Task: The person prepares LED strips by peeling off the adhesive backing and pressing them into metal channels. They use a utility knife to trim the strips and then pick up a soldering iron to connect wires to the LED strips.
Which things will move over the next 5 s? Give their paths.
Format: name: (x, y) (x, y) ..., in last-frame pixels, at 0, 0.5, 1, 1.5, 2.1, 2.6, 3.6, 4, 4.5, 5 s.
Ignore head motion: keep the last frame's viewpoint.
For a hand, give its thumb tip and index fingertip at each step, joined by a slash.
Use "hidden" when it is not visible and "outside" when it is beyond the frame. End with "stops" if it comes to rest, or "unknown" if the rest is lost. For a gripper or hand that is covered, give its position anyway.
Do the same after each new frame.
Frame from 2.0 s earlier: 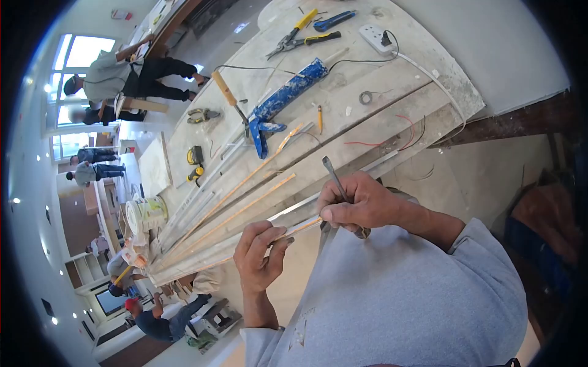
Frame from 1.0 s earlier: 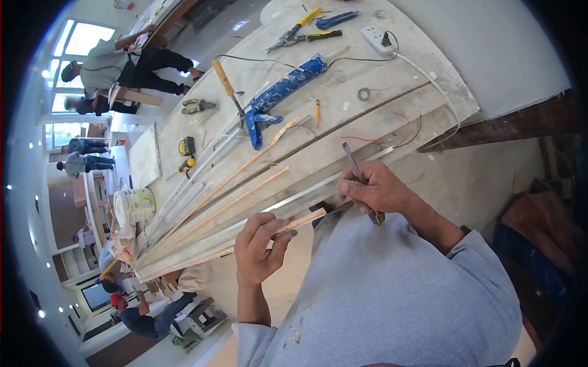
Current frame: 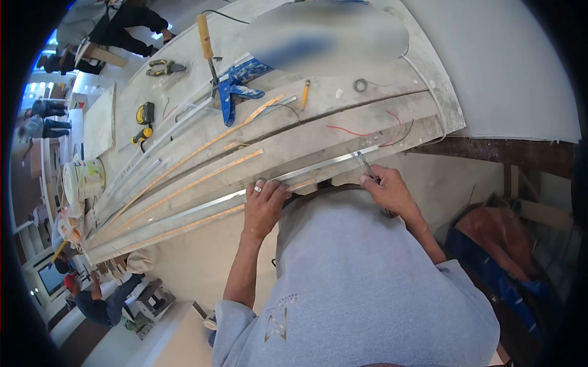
flathead screwdriver with yellow and black handle: (377, 182) (369, 181) (371, 178) (367, 172) (369, 175) (370, 177) (368, 184) (364, 120) (312, 100) (310, 100)
metal channel with orange LED strip: (213, 217) (208, 219) (170, 236) (169, 241) (167, 238) (168, 237) (207, 221) (194, 223) (166, 250) (165, 250)
right hand: (362, 176)/(370, 181) (353, 177)/(361, 179) (349, 180)/(355, 180) (342, 175)/(349, 180) (344, 176)/(350, 181) (347, 181)/(353, 186) (354, 184)/(359, 185) (329, 124)/(334, 120) (283, 124)/(277, 114) (284, 123)/(278, 112)

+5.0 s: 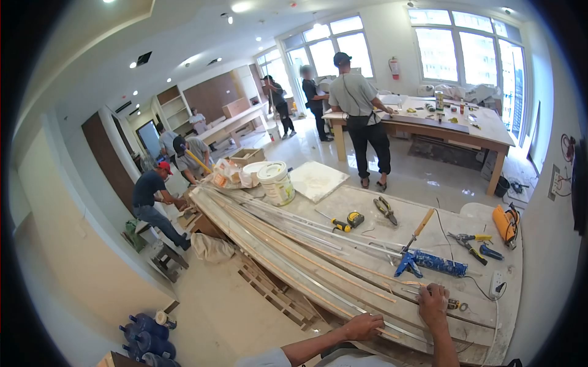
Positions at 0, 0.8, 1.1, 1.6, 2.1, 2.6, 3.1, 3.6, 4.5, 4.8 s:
metal channel with orange LED strip: (283, 278) (283, 277) (284, 277) (284, 278) (285, 278) (290, 280) (290, 283) (290, 281) (287, 290) (287, 290)
left hand: (377, 332)/(381, 325) (377, 332)/(380, 325) (377, 331)/(380, 325) (377, 332)/(380, 325) (377, 332)/(381, 324) (376, 332)/(380, 324) (379, 336)/(380, 328) (380, 336)/(382, 329) (379, 319)/(385, 313) (371, 293)/(378, 285)
right hand: (419, 297)/(423, 289) (419, 298)/(423, 289) (420, 297)/(424, 289) (422, 298)/(424, 290) (421, 303)/(425, 294) (417, 366)/(421, 355) outside outside outside outside

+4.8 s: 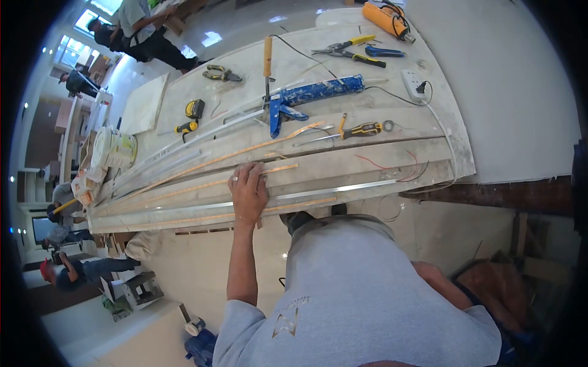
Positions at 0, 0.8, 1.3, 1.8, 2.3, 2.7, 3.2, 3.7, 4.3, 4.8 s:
left hand: (262, 176)/(262, 164) (264, 177)/(263, 167) (233, 157)/(232, 147) (232, 157)/(233, 151) (230, 154)/(230, 146) (237, 158)/(238, 151) (249, 207)/(248, 196) (262, 209)/(259, 196) (300, 208)/(299, 199) (290, 213)/(290, 206)

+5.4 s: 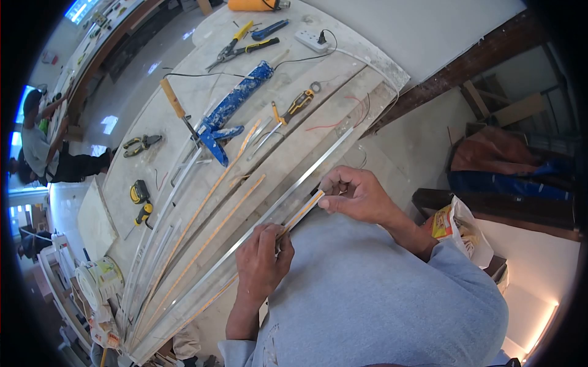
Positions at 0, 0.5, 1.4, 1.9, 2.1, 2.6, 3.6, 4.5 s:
flathead screwdriver with yellow and black handle: (285, 119) (285, 119) (285, 119) (285, 119) (284, 120) (313, 115) (339, 178) (335, 174)
metal channel with orange LED strip: (228, 285) (225, 288) (219, 283) (208, 274) (208, 278) (206, 281) (196, 285) (203, 269)
left hand: (285, 235)/(279, 226) (282, 233)/(278, 225) (284, 229)/(279, 215) (275, 213)/(265, 204) (286, 213)/(268, 210) (294, 208)/(264, 237) (272, 227)/(255, 256) (278, 205)/(260, 214)
right hand: (322, 202)/(323, 190) (320, 199)/(325, 191) (319, 195)/(321, 183) (274, 130)/(271, 121) (274, 135)/(271, 131) (293, 123)/(288, 117) (335, 199)/(289, 199) (337, 193)/(295, 185)

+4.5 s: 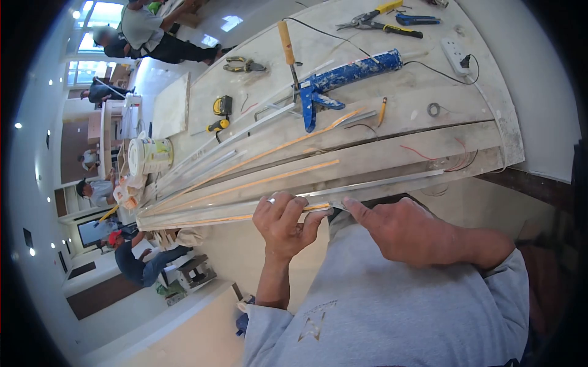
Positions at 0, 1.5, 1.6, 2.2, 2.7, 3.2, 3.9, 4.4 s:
flathead screwdriver with yellow and black handle: (390, 214) (393, 211) (393, 208) (395, 197) (391, 203) (391, 202) (392, 203) (395, 194)
left hand: (325, 205)/(304, 203) (331, 214)/(307, 213) (333, 215)/(309, 214) (333, 213)/(310, 213) (333, 210)/(312, 209) (332, 212)/(311, 212) (333, 207)/(313, 208) (337, 206)/(318, 205)
right hand: (378, 232)/(349, 200) (379, 212)/(351, 204) (382, 214)/(355, 208) (380, 212)/(351, 198) (378, 213)/(345, 197) (376, 210)/(344, 197) (384, 214)/(354, 197) (383, 204)/(359, 191)

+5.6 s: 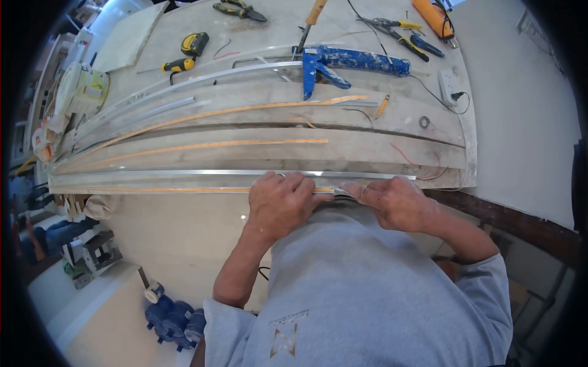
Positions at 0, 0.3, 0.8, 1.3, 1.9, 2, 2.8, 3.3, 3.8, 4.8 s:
flathead screwdriver with yellow and black handle: (386, 195) (390, 192) (378, 188) (377, 186) (366, 179) (368, 180) (368, 179) (360, 164) (355, 165) (369, 169)
metal channel with orange LED strip: (195, 190) (192, 184) (182, 178) (177, 179) (172, 177) (173, 177) (176, 179) (173, 175) (173, 177) (180, 174)
left hand: (325, 195)/(304, 193) (328, 191)/(305, 189) (320, 187)/(294, 185) (313, 188)/(289, 186) (307, 186)/(283, 183) (306, 185)/(282, 183) (311, 186)/(289, 184) (295, 185)/(285, 173) (288, 183)/(280, 174) (293, 180)/(281, 173)
right hand: (378, 204)/(344, 180) (375, 202)/(341, 178) (370, 199)/(331, 168) (362, 192)/(339, 176) (353, 188)/(329, 171) (351, 190)/(329, 173) (349, 189)/(338, 173) (341, 178)/(337, 171) (336, 179)/(338, 171) (342, 184)/(346, 178)

